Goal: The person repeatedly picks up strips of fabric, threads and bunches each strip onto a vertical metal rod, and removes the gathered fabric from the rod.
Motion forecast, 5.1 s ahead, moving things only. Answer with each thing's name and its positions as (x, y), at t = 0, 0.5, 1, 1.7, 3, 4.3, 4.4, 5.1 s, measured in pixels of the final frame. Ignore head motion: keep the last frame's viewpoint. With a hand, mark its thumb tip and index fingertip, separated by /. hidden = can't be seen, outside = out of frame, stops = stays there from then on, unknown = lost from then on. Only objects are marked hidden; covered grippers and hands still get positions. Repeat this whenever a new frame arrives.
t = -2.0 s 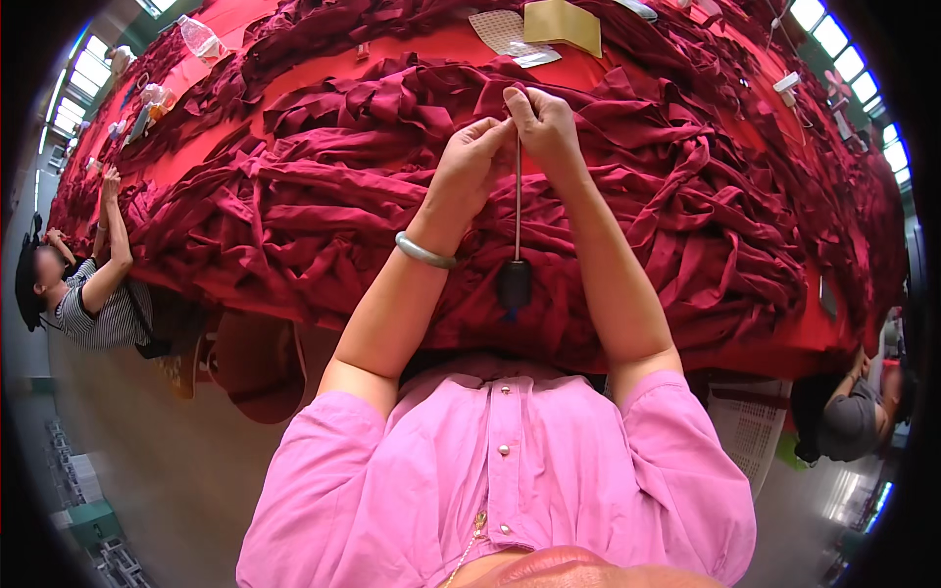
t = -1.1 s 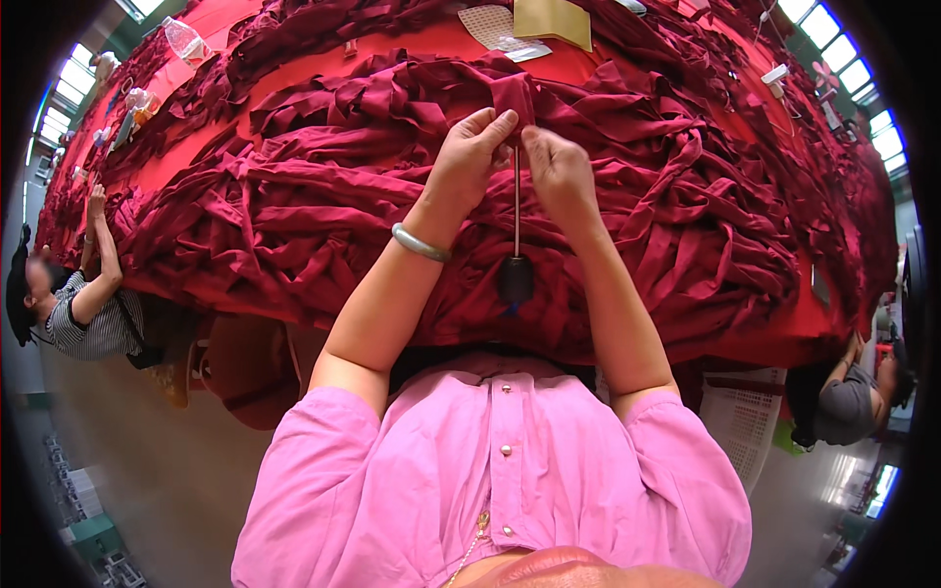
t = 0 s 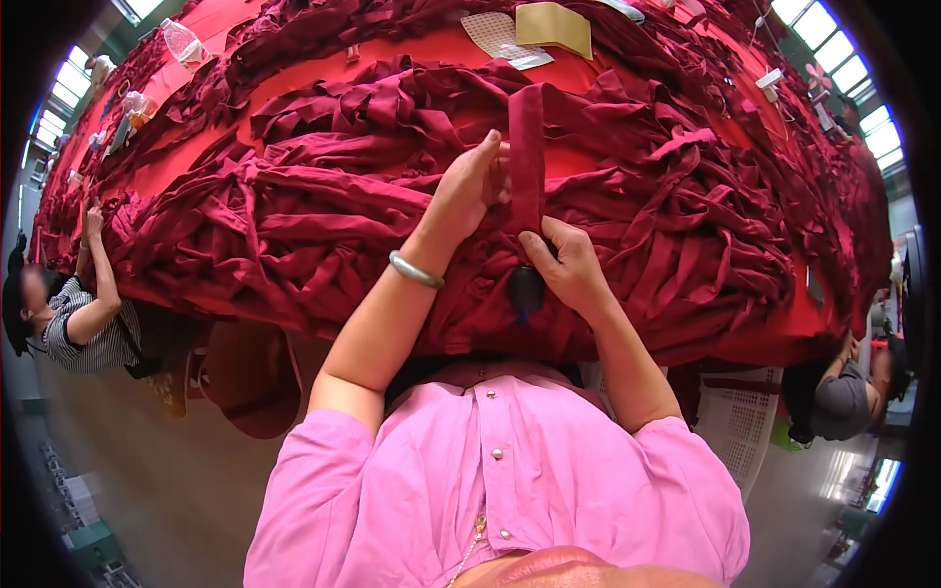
dark red fabric strip: (526, 154) (519, 139) (517, 149) (513, 149) (517, 152) (515, 136) (511, 139) (512, 167)
left hand: (495, 135)/(519, 156) (518, 172)/(514, 185) (503, 109)/(505, 121) (493, 90)/(504, 95) (515, 91)/(537, 83) (458, 29)/(443, 69) (474, 63)/(468, 106) (497, 86)/(500, 97)
right hand: (526, 225)/(531, 237) (568, 8)/(552, 26) (524, 174)/(533, 195) (511, 192)/(511, 185) (511, 147)/(527, 168) (514, 152)/(531, 174) (513, 151)/(531, 173) (511, 143)/(527, 164)

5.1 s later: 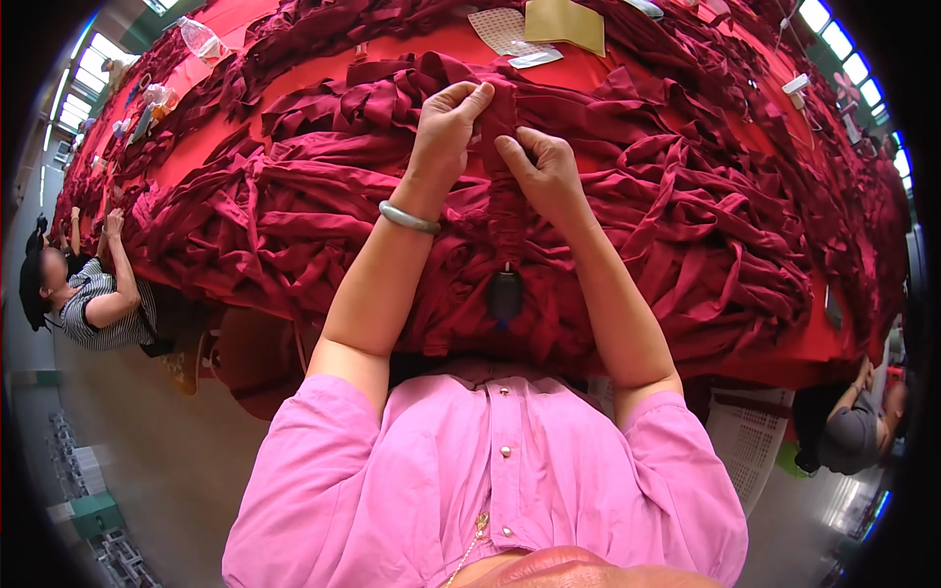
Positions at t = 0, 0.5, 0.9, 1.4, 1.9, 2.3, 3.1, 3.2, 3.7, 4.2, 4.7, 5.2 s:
dark red fabric strip: (501, 169) (509, 172) (505, 172) (504, 180) (507, 180) (507, 177) (510, 181) (511, 186) stops
left hand: (485, 86)/(489, 97) (493, 122)/(495, 131) (491, 108)/(494, 106) (492, 130)/(489, 138) (493, 107)/(495, 118) (486, 130)/(481, 140) (497, 92)/(509, 94) (498, 89)/(511, 92) (497, 100)/(506, 104) (494, 101)/(501, 107) (500, 112)/(504, 118) (500, 89)/(512, 93)
right hand: (500, 145)/(518, 166) (509, 136)/(523, 160) (509, 145)/(532, 168) (518, 172)/(541, 199) (521, 177)/(542, 201) (521, 183)/(543, 206) (505, 119)/(517, 138) (506, 118)/(519, 137) (506, 133)/(523, 150) (510, 122)/(529, 139) (516, 106)/(535, 135) (509, 112)/(530, 128)

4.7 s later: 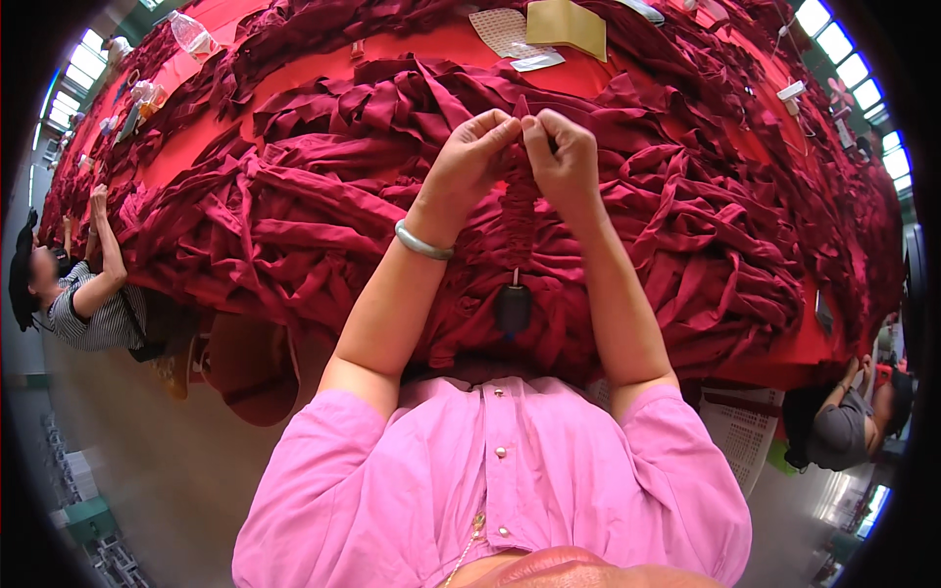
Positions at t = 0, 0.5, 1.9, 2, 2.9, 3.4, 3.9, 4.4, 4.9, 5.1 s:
dark red fabric strip: hidden hidden hidden hidden (536, 97) (481, 77) (525, 110) (527, 125) (517, 111) (517, 84)
left hand: (507, 119)/(512, 125) (509, 95)/(521, 101) (490, 121)/(478, 115) (507, 125)/(497, 117) (464, 54)/(473, 62) (413, 41)/(414, 40) (500, 109)/(500, 98) (520, 125)/(527, 127) (508, 110)/(504, 115) (509, 98)/(500, 101)
right hand: (525, 115)/(542, 145) (517, 120)/(539, 137) (676, 141)/(687, 115) (584, 138)/(586, 106) (656, 87)/(658, 80) (533, 133)/(533, 139) (525, 130)/(526, 131) (533, 119)/(528, 126) (525, 110)/(538, 109) (527, 96)/(539, 98)

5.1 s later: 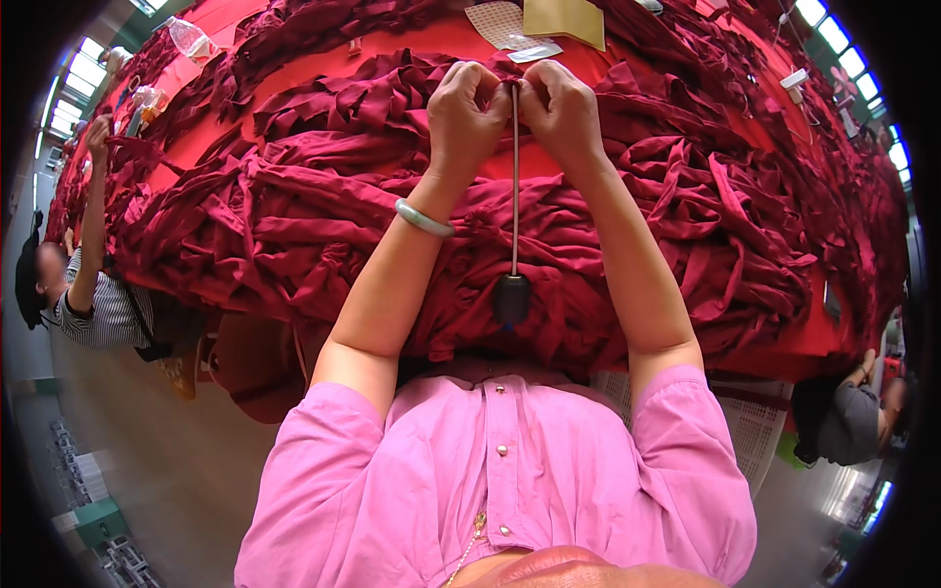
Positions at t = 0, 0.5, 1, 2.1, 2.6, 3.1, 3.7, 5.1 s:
dark red fabric strip: (510, 73) (508, 73) (508, 67) (525, 90) (536, 88) (523, 93) (504, 100) (508, 73)
left hand: (502, 87)/(494, 91) (497, 84)/(492, 88) (494, 62)/(498, 70) (508, 88)/(505, 85) (493, 96)/(496, 93) (499, 103)/(501, 100) (491, 99)/(483, 86) (499, 87)/(490, 88)
right hand: (521, 85)/(532, 86) (517, 82)/(518, 86) (516, 60)/(511, 70) (535, 87)/(533, 88) (583, 73)/(575, 80) (540, 94)/(541, 92) (508, 107)/(501, 109) (519, 87)/(521, 85)

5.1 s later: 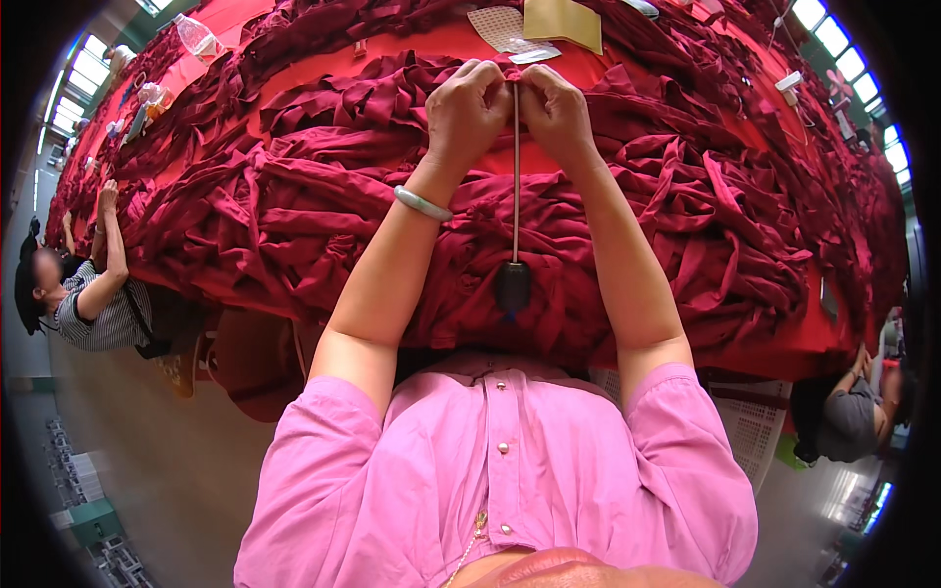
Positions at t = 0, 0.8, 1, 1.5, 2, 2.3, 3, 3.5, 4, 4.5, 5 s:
dark red fabric strip: (512, 73) (509, 74) (516, 74) (515, 95) (514, 97) (523, 109) (520, 136) (510, 142) (511, 109) (510, 129) (507, 134)
left hand: (503, 86)/(495, 88) (501, 84)/(500, 78) (506, 85)/(506, 79) (502, 98)/(514, 111) (511, 108)/(525, 121) (514, 83)/(528, 96) (509, 135)/(507, 157) (510, 116)/(509, 117) (510, 158)/(522, 175) (505, 137)/(514, 146) (497, 106)/(505, 106)
right hand: (522, 87)/(524, 86) (519, 78)/(514, 81) (523, 83)/(521, 84) (530, 112)/(531, 109) (521, 71)/(518, 108) (518, 112)/(521, 134) (518, 180)/(530, 207) (500, 181)/(512, 196) (497, 4)/(516, 26) (510, 176)/(531, 198) (502, 151)/(522, 168)

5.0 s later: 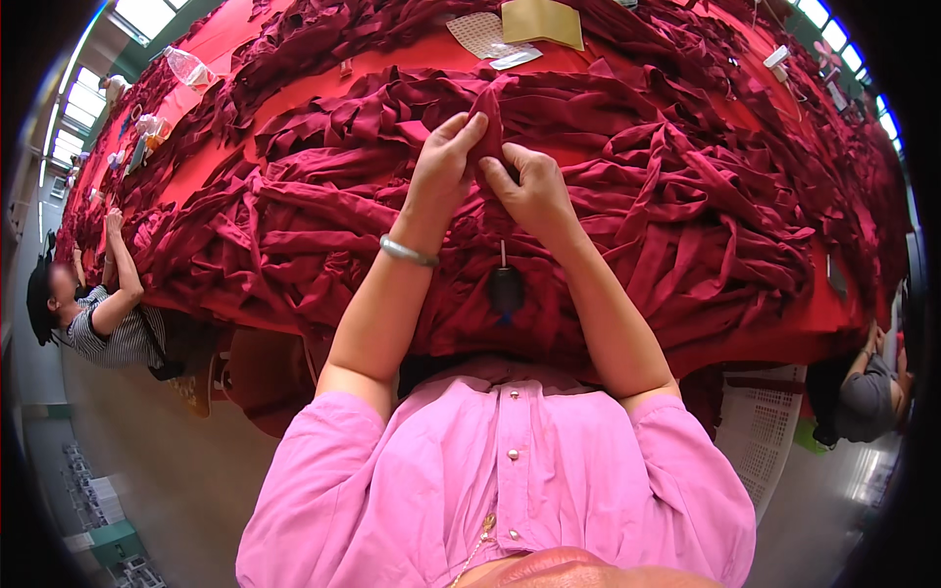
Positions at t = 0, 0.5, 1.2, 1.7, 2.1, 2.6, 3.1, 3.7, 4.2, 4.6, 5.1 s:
dark red fabric strip: (490, 140) (485, 142) (497, 158) (493, 149) (499, 174) (501, 175) (500, 173) (503, 188) (501, 203) (378, 29) (432, 125)
left hand: (476, 113)/(485, 112) (471, 105)/(471, 104) (485, 90)/(493, 99) (477, 92)/(481, 96) (472, 89)/(475, 93) (470, 82)/(471, 84) (473, 94)/(476, 100) (486, 90)/(500, 90) (481, 92)/(496, 92) outside (173, 151)/(181, 142)
right hand: (485, 157)/(508, 172) (484, 168)/(507, 175) (499, 112)/(497, 132) (489, 164)/(502, 183) (484, 108)/(499, 123) (481, 103)/(499, 119) (484, 87)/(506, 112) (496, 119)/(520, 132) (489, 122)/(512, 132) (461, 20)/(472, 30) (637, 158)/(641, 142)

